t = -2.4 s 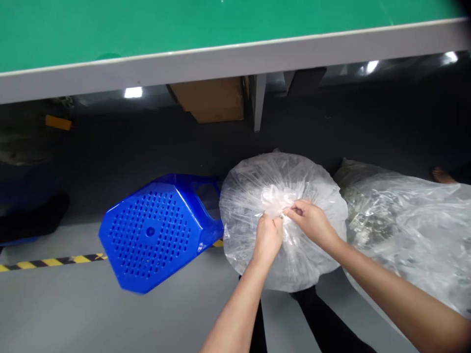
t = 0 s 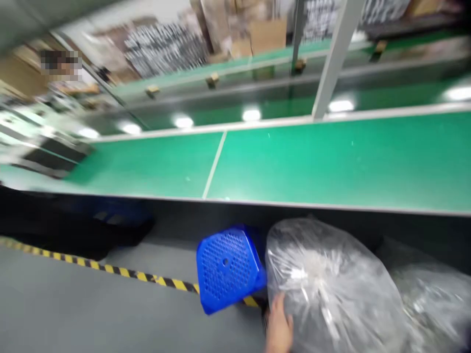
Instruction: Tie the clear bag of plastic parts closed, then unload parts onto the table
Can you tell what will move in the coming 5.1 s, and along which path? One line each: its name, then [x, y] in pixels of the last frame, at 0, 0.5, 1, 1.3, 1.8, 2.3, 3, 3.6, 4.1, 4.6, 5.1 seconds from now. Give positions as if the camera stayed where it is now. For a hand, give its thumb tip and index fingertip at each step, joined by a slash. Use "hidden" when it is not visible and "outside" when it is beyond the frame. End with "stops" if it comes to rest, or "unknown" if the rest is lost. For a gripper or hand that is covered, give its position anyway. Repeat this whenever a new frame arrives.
round tied clear bag of plastic parts: [331, 289] [362, 306] [362, 306] [362, 306] [341, 280] [343, 273] [339, 269] [341, 270] [343, 270] [346, 271] [349, 268]
thin white plastic tie strip: hidden hidden hidden hidden [318, 285] [315, 291] [322, 292] [327, 302] [326, 302] [327, 308] [324, 297]

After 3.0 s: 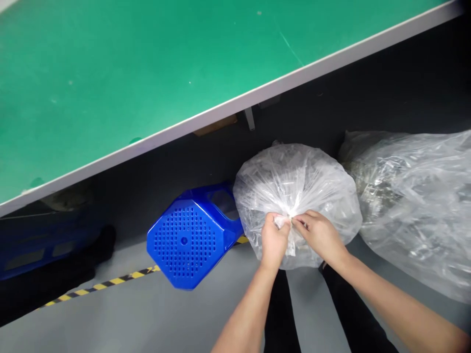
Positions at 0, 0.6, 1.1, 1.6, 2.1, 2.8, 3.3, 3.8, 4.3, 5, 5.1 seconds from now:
round tied clear bag of plastic parts: [297, 206] [299, 204] [302, 202] [306, 201] [309, 198] [305, 197] [309, 197] [314, 196] [315, 191] [332, 199] [331, 199]
thin white plastic tie strip: [291, 222] [297, 227] [296, 228] [298, 232] [294, 224] [293, 227] [296, 230] [300, 227] hidden hidden hidden
left hand: [287, 223]/[282, 220] [293, 230]/[292, 231] [290, 228]/[286, 229] [293, 234]/[294, 234] [287, 227]/[280, 227] [287, 225]/[283, 227] [288, 233]/[296, 226] [291, 224]/[293, 228] [282, 213]/[284, 218] [289, 217]/[288, 222] [287, 217]/[286, 222]
right hand: [298, 221]/[295, 224] [303, 229]/[304, 234] [301, 225]/[298, 229] [303, 232]/[305, 238] [307, 224]/[304, 227] [299, 228]/[299, 234] [304, 233]/[301, 237] [302, 229]/[303, 235] [288, 221]/[286, 223] [295, 223]/[294, 223] [298, 225]/[296, 225]

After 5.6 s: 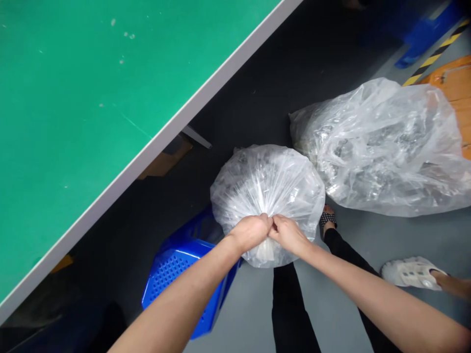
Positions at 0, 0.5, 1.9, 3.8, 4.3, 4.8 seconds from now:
round tied clear bag of plastic parts: [267, 204] [266, 204] [263, 206] [271, 216] [266, 209] [262, 211]
thin white plastic tie strip: hidden [263, 223] [260, 225] hidden [269, 231] [264, 234]
left hand: [265, 227]/[267, 228] [257, 228]/[260, 227] [252, 229]/[256, 231] [271, 229]/[269, 234] [270, 240]/[266, 241] [255, 238]/[257, 245]
right hand: [272, 227]/[275, 231] [270, 225]/[267, 227] [269, 225]/[267, 227] [265, 223]/[269, 228] [271, 235]/[273, 233] [276, 234]/[278, 241]

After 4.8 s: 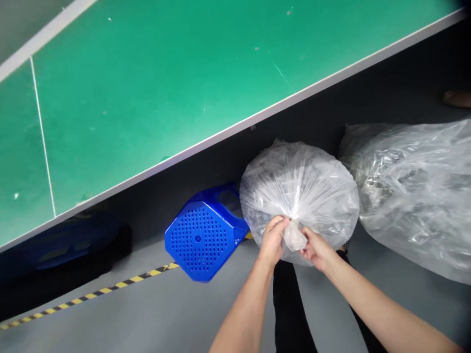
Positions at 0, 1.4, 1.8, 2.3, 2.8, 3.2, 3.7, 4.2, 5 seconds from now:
thin white plastic tie strip: [293, 222] [276, 207] [296, 225] [287, 221] [292, 220] [285, 221] [292, 218] [290, 211] [277, 209]
left hand: [287, 221]/[285, 228] [270, 209]/[274, 214] [295, 228]/[295, 236] [268, 203]/[266, 204] [286, 220]/[281, 221] [277, 223]/[272, 213] [285, 209]/[284, 204] [288, 216]/[290, 212] [254, 206]/[262, 209]
right hand: [304, 227]/[300, 234] [319, 228]/[317, 232] [304, 222]/[298, 220] [300, 242]/[314, 249] [302, 222]/[296, 216] [283, 228]/[290, 233] [293, 234]/[306, 241] [300, 210]/[299, 214] [308, 197]/[305, 200]

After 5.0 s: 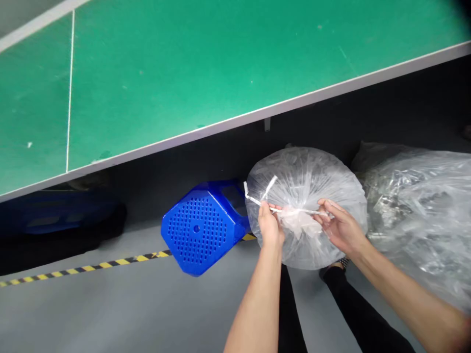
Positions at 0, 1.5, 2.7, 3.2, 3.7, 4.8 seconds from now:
thin white plastic tie strip: [288, 210] [307, 246] [302, 229] [314, 237] [332, 252] [295, 234]
left hand: [263, 203]/[271, 208] [309, 255]/[313, 263] [292, 233]/[285, 233] [297, 242]/[300, 235] [337, 295]/[351, 285] [328, 254]/[326, 234]
right hand: [326, 201]/[321, 204] [308, 214]/[307, 224] [319, 246]/[314, 243] [317, 218]/[318, 224] [328, 259]/[323, 262] [293, 229]/[293, 237]

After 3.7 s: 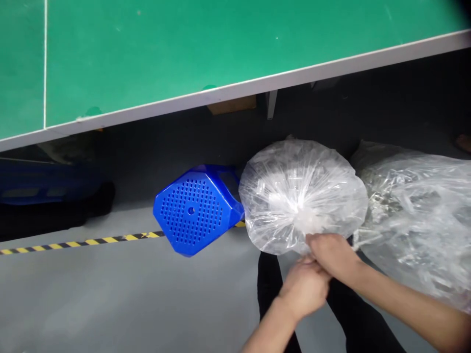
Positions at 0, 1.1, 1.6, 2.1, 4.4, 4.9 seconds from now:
round tied clear bag of plastic parts: [302, 197] [301, 192] [306, 198] [297, 195] [259, 190] [259, 190]
thin white plastic tie strip: [324, 240] [291, 221] [361, 230] [390, 197] hidden hidden
left hand: [325, 279]/[340, 270] [320, 242]/[320, 223] [304, 233]/[292, 202] [292, 215]/[293, 214] unknown
right hand: [319, 246]/[314, 249] [290, 217]/[289, 223] [391, 249]/[384, 241] [419, 210]/[411, 210] unknown

